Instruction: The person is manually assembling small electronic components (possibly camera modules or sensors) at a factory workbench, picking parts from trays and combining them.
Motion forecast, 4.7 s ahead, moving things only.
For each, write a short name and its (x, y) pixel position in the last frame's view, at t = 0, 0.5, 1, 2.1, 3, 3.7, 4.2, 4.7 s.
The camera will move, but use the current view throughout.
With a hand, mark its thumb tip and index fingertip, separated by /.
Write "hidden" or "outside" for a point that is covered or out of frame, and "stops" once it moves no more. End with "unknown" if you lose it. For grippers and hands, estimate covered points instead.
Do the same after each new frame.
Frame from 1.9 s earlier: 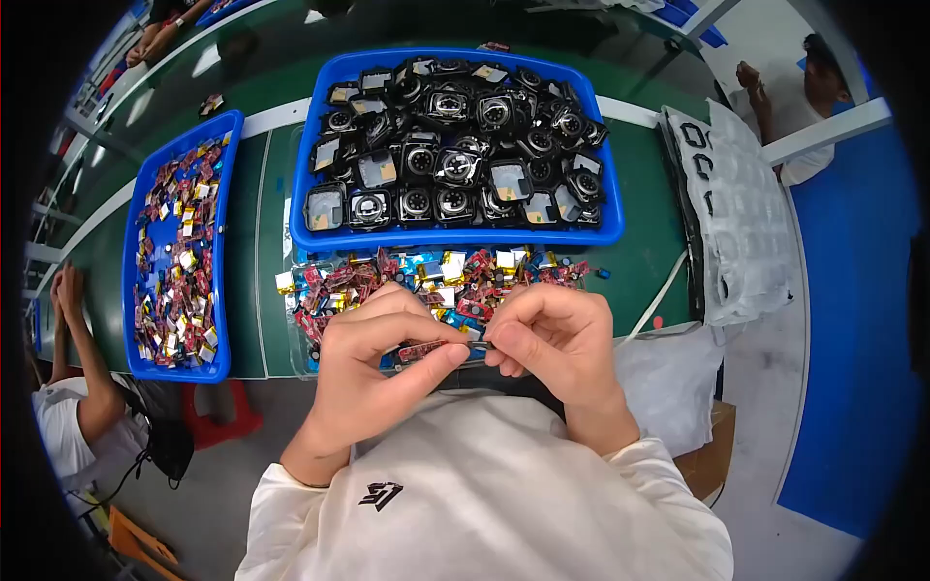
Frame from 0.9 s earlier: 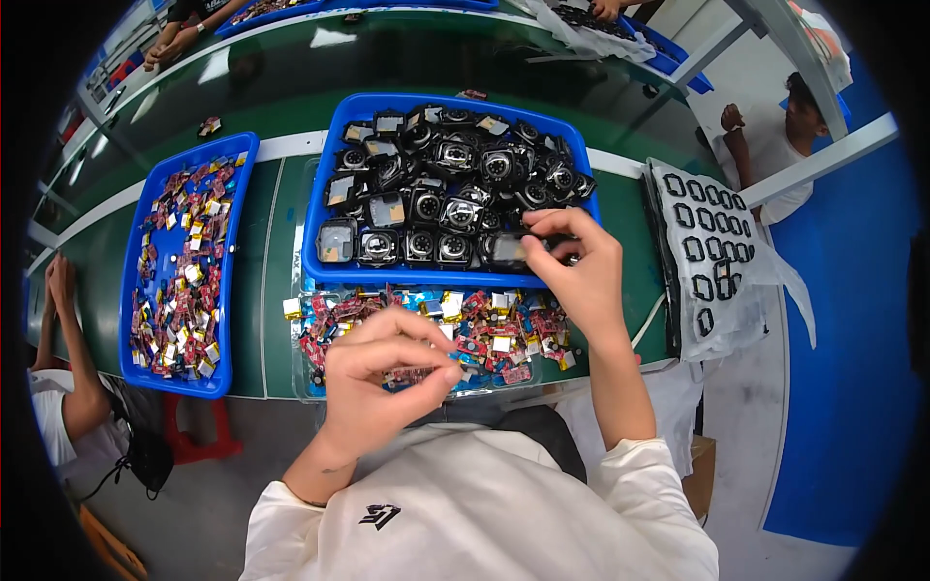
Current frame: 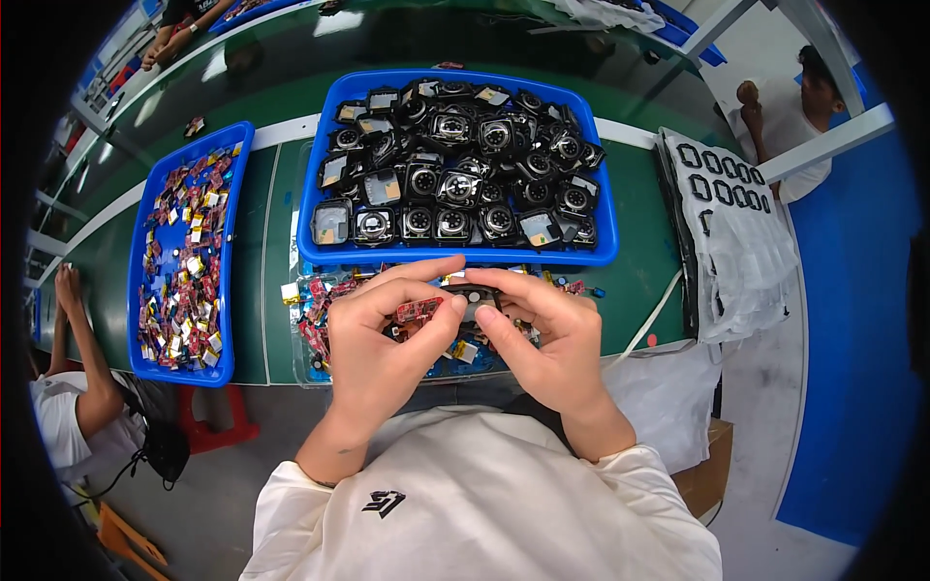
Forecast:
red circuit board with battery: (417, 311) (427, 319) (470, 318) (458, 312) (544, 80) stops
black smartwatch case: (474, 298) (478, 295) (500, 297) (493, 313) hidden hidden hidden hidden
red circuit board with battery: hidden hidden hidden hidden hidden (476, 281) (464, 317) (458, 312)
left hand: (455, 302)/(456, 294) (462, 313)/(462, 299) (458, 341)/(462, 330) (466, 331)/(440, 301) (433, 355)/(434, 351) (430, 334)/(426, 309) (454, 339)/(447, 310) (447, 330)/(438, 320)
right hand: (480, 312)/(474, 271) (482, 306)/(481, 277) (494, 304)/(509, 286) (488, 319)/(485, 291) (591, 84)/(601, 92) (490, 297)/(488, 286) (496, 304)/(504, 279) (475, 316)/(474, 295)

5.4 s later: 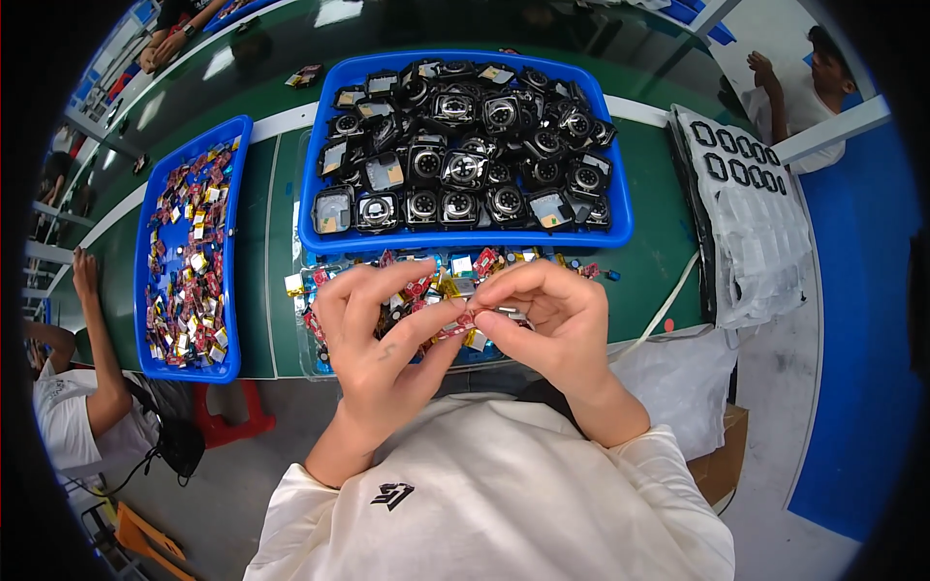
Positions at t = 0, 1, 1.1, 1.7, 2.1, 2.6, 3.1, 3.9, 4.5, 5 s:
red circuit board with battery: (459, 320) (424, 356) (422, 355) (400, 346) (406, 335) (426, 313) (434, 311) (479, 318) (472, 315) (492, 256)
black smartwatch case: (551, 211) (551, 211) (551, 211) (548, 211) (534, 239) (480, 289) (480, 290) (505, 300) (502, 320) (524, 248)
left hand: (453, 323)/(455, 303) (470, 367)/(460, 360) (471, 367)/(461, 360) (443, 352)/(441, 350) (458, 330)/(453, 324) (464, 306)/(463, 299) (464, 305)/(461, 295) (468, 331)/(459, 320) (468, 323)/(444, 302) (460, 320)/(453, 290)
right hand: (488, 318)/(482, 299) (494, 352)/(488, 357) (494, 349)/(489, 356) (550, 231)/(577, 227) (545, 244)/(556, 221) (492, 310)/(481, 266) (488, 306)/(479, 273) (499, 299)/(502, 276) (487, 329)/(495, 300) (530, 237)/(531, 223)

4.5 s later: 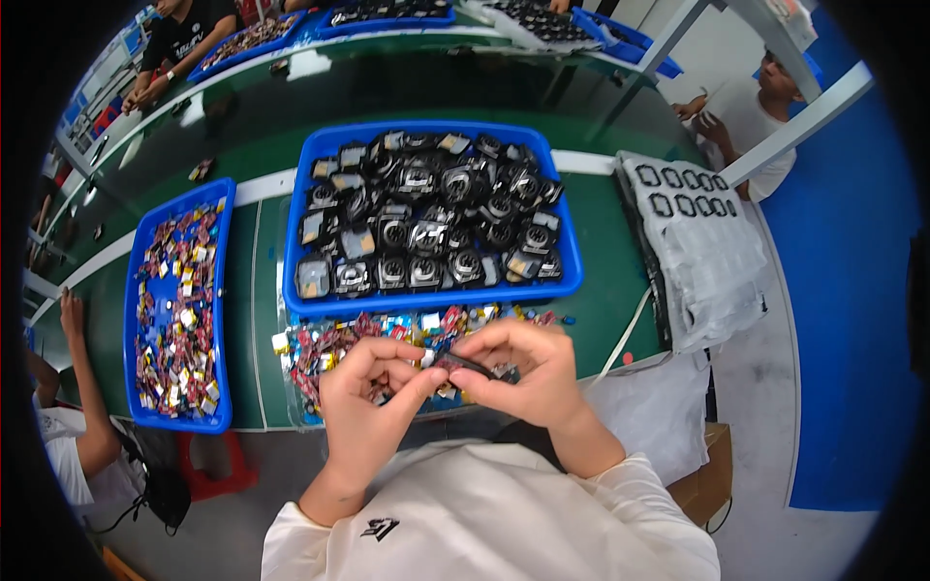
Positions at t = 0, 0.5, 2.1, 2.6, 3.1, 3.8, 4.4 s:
red circuit board with battery: (440, 363) (452, 312) (494, 109) stops
black smartwatch case: (468, 366) (476, 301) hidden hidden hidden hidden hidden
right hand: (456, 376)/(461, 349) (487, 292)/(488, 280) (573, 155)/(570, 156) (567, 166)/(565, 168) (559, 168)/(558, 168) (516, 220)/(502, 213) (470, 299)/(460, 295)

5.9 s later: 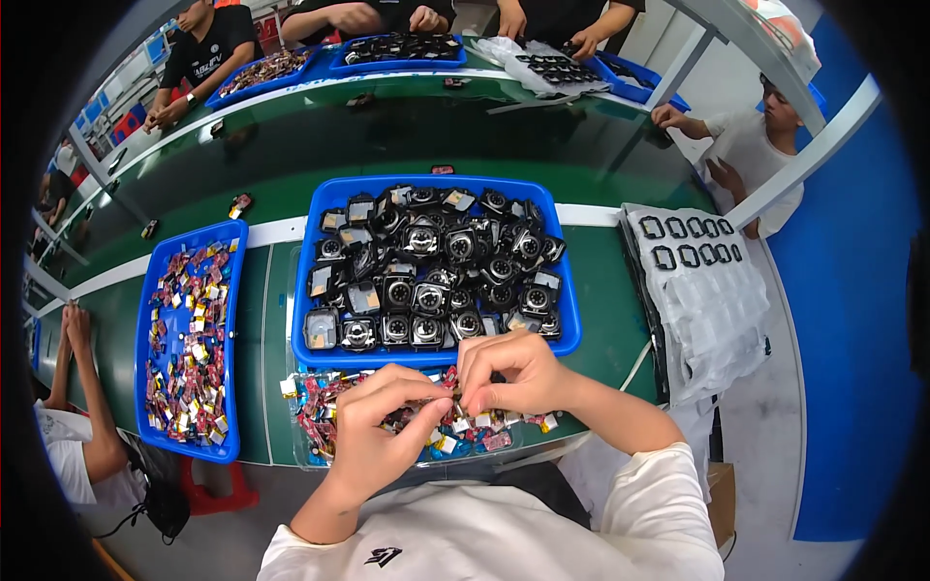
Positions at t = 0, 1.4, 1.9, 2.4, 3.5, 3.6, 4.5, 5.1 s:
red circuit board with battery: (449, 392) (407, 363) (410, 360) (411, 359) (454, 352) (452, 350) (542, 169) (467, 187)
black smartwatch case: hidden (462, 316) (450, 335) (448, 332) (476, 337) (471, 341) (556, 175) hidden
left hand: (445, 404)/(443, 394) (441, 353)/(444, 347) (437, 346)/(437, 339) (441, 347)/(440, 343) (441, 357)/(442, 352) (441, 357)/(439, 351) (367, 391)/(362, 382) (433, 401)/(428, 390)
right hand: (465, 418)/(471, 403) (476, 333)/(462, 293) (469, 351)/(452, 305) (466, 352)/(459, 322) (468, 346)/(466, 323) (464, 355)/(465, 329) (547, 158)/(551, 163) (460, 341)/(453, 333)

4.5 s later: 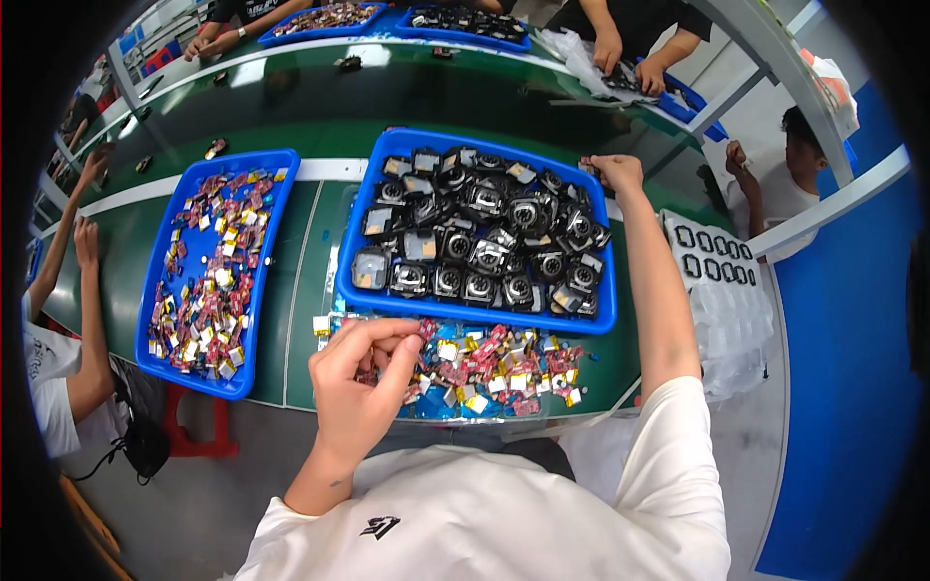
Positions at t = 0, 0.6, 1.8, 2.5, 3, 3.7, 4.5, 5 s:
red circuit board with battery: (589, 164) (554, 160) stops
red circuit board with battery: hidden hidden (478, 337) (469, 345) (448, 354) (435, 335) (427, 342) (445, 337)
black smartwatch case: hidden hidden hidden hidden hidden hidden (513, 274) (488, 304)
left hand: (412, 340)/(409, 330) (470, 361)/(470, 348) (468, 348)/(453, 315) (479, 356)/(474, 345) (482, 354)/(479, 344) (468, 336)/(465, 335) (463, 337)/(463, 334) (476, 318)/(470, 318)
right hand: (591, 156)/(594, 161) (510, 304)/(505, 296) (499, 331)/(502, 322) (501, 341)/(491, 317) (508, 332)/(510, 335) (499, 320)/(509, 320) (518, 276)/(517, 221) (499, 307)/(499, 283)

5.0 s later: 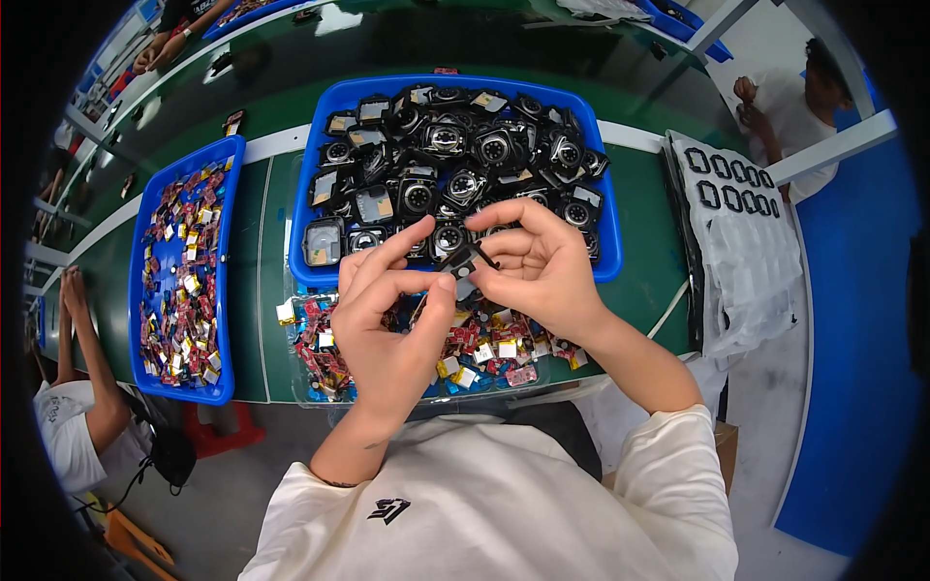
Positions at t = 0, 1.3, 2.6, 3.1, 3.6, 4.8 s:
red circuit board with battery: (418, 306) (458, 270) (463, 283) (596, 51) (558, 95) (558, 95)
black smartwatch case: (465, 261) (475, 234) (487, 267) (616, 65) (592, 99) hidden
left hand: (447, 283)/(440, 284) (455, 294)/(445, 285) (463, 298)/(451, 279) (395, 303)/(387, 279) (458, 355)/(460, 328) (449, 374)/(432, 347)
right hand: (474, 266)/(471, 237) (483, 247)/(481, 213) (482, 282)/(482, 252) (614, 62)/(613, 60) (611, 80)/(607, 82) (466, 360)/(459, 345)

